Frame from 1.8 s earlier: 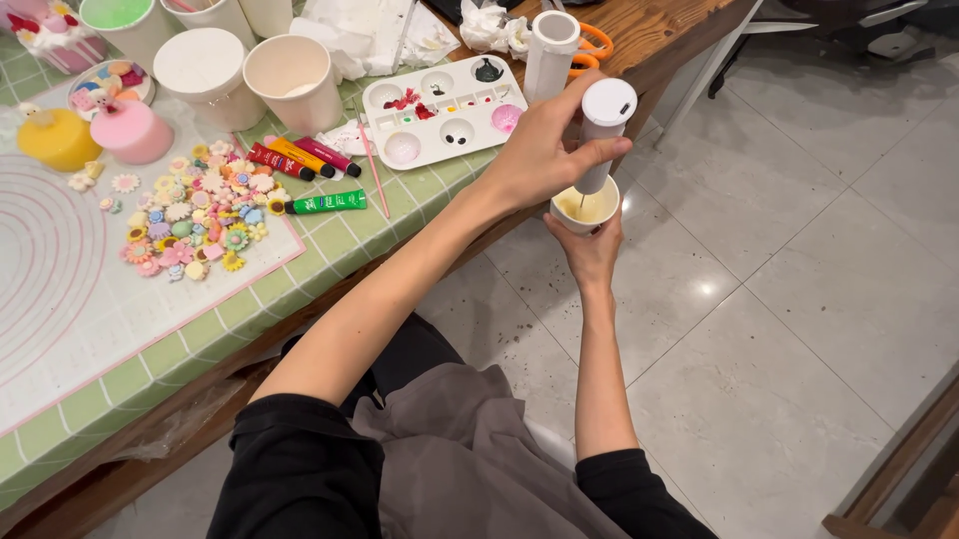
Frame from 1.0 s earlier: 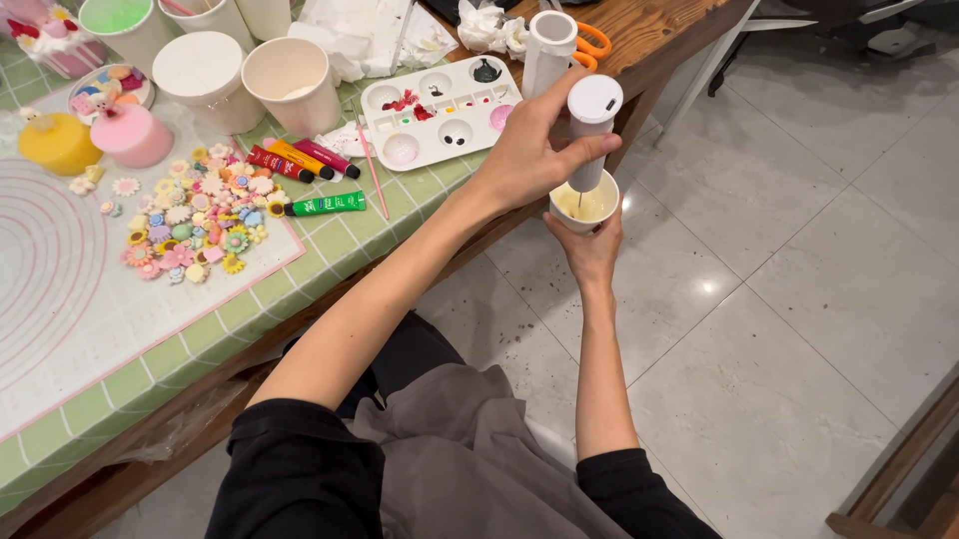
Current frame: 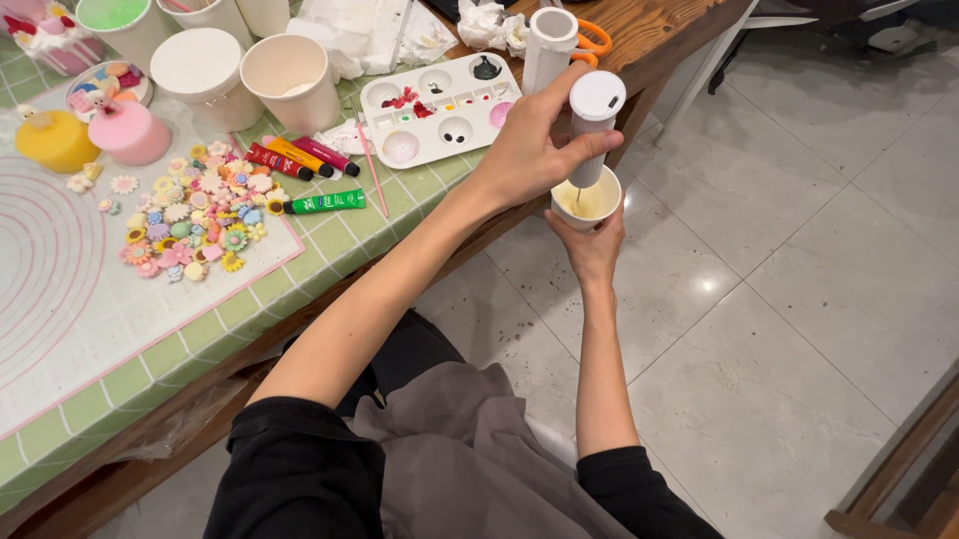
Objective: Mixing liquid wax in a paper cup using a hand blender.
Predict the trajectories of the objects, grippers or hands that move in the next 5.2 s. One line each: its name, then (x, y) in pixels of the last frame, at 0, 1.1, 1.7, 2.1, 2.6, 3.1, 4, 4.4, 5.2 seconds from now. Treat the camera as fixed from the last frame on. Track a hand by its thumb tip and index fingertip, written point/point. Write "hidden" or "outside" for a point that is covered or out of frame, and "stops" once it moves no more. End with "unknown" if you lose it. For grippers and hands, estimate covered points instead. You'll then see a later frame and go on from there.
white handheld electric mixer: (590, 132) (588, 130) (588, 130) (590, 131) (590, 131) (590, 131) (589, 131) (589, 133) (594, 155)
paper cup of pale yellow wax: (586, 199) (585, 200) (585, 200) (585, 200) (585, 201) (584, 201) (584, 201) (584, 201) (592, 229)
left hand: (620, 144)/(606, 77) (620, 139)/(606, 81) (621, 142)/(607, 85) (621, 140)/(607, 72) (621, 141)/(608, 83) (619, 142)/(606, 71) (621, 142)/(608, 82) (621, 143)/(607, 76) (619, 164)/(610, 110)
right hand: (546, 211)/(596, 176) (546, 211)/(594, 176) (545, 212)/(593, 177) (544, 212)/(592, 177) (545, 212)/(594, 176) (545, 212)/(593, 177) (545, 212)/(592, 177) (544, 212)/(593, 177) (557, 241)/(599, 207)

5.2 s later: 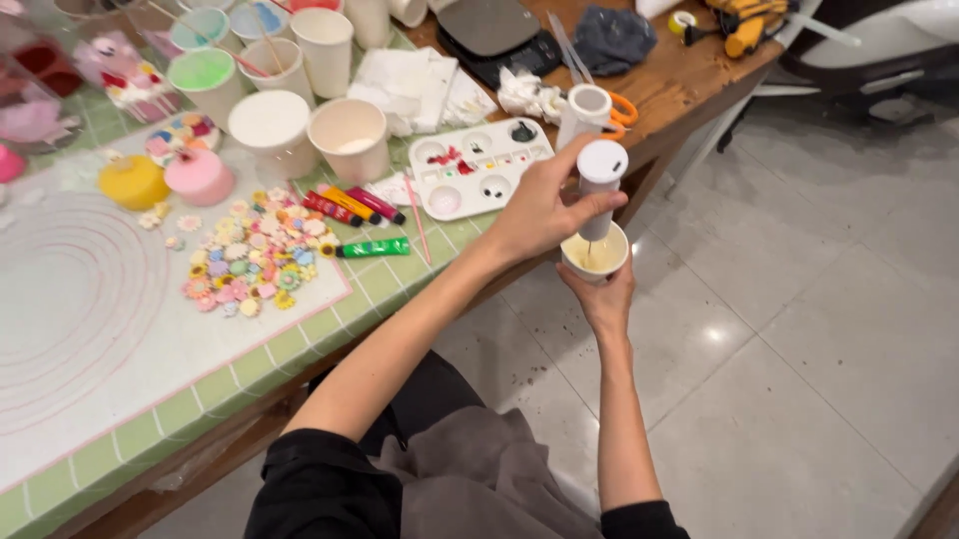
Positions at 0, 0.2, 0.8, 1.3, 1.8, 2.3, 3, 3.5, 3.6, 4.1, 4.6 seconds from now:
white handheld electric mixer: (598, 193) (612, 207) (636, 211) (624, 193) (591, 165) (547, 108) (563, 108) (583, 106) (590, 103) (612, 99) (599, 95)
paper cup of pale yellow wax: (595, 253) (608, 270) (643, 287) (639, 269) (618, 241) (588, 190) (586, 182) (590, 176) (591, 176) (592, 176) (599, 174)
left hand: (623, 203)/(614, 149) (635, 217)/(627, 162) (660, 217)/(651, 175) (646, 200)/(642, 154) (606, 171)/(603, 135) (562, 115)/(554, 79) (580, 119)/(570, 82) (604, 120)/(593, 85) (611, 118)/(599, 79) (636, 123)/(627, 68) (620, 111)/(615, 61)
right hand: (559, 265)/(602, 231) (574, 281)/(612, 251) (609, 300)/(646, 272) (606, 281)/(643, 253) (589, 254)/(623, 226) (557, 208)/(593, 174) (551, 195)/(594, 163) (552, 187)/(600, 156) (554, 186)/(602, 154) (555, 185)/(603, 150) (562, 187)/(608, 158)

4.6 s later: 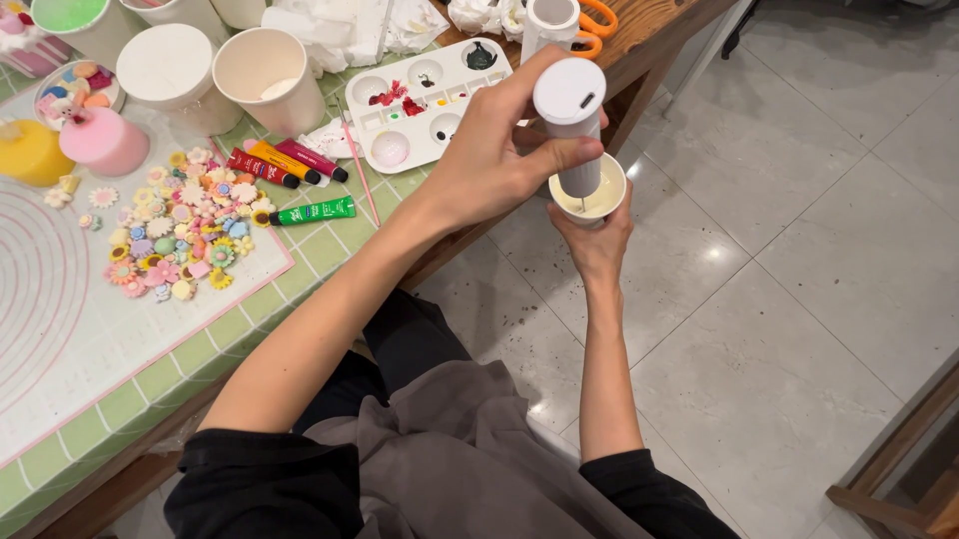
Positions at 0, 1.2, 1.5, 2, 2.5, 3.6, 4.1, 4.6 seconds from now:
white handheld electric mixer: (574, 130) (610, 173) (556, 181) (469, 169) (457, 156) (496, 137) (484, 141) (487, 144)
paper cup of pale yellow wax: (587, 189) (620, 202) (606, 198) (574, 178) (562, 181) (555, 191) stops
left hand: (598, 150)/(592, 90) (638, 190)/(623, 143) (575, 194)/(563, 150) (486, 179)/(470, 137) (475, 165)/(457, 122) (519, 146)/(508, 78) (505, 148)/(490, 93) (505, 150)/(493, 107)
right hand: (547, 204)/(597, 170) (578, 211)/(636, 178) (566, 214)/(614, 179) (534, 207)/(570, 157) (525, 206)/(564, 160) (518, 215)/(558, 169) stops

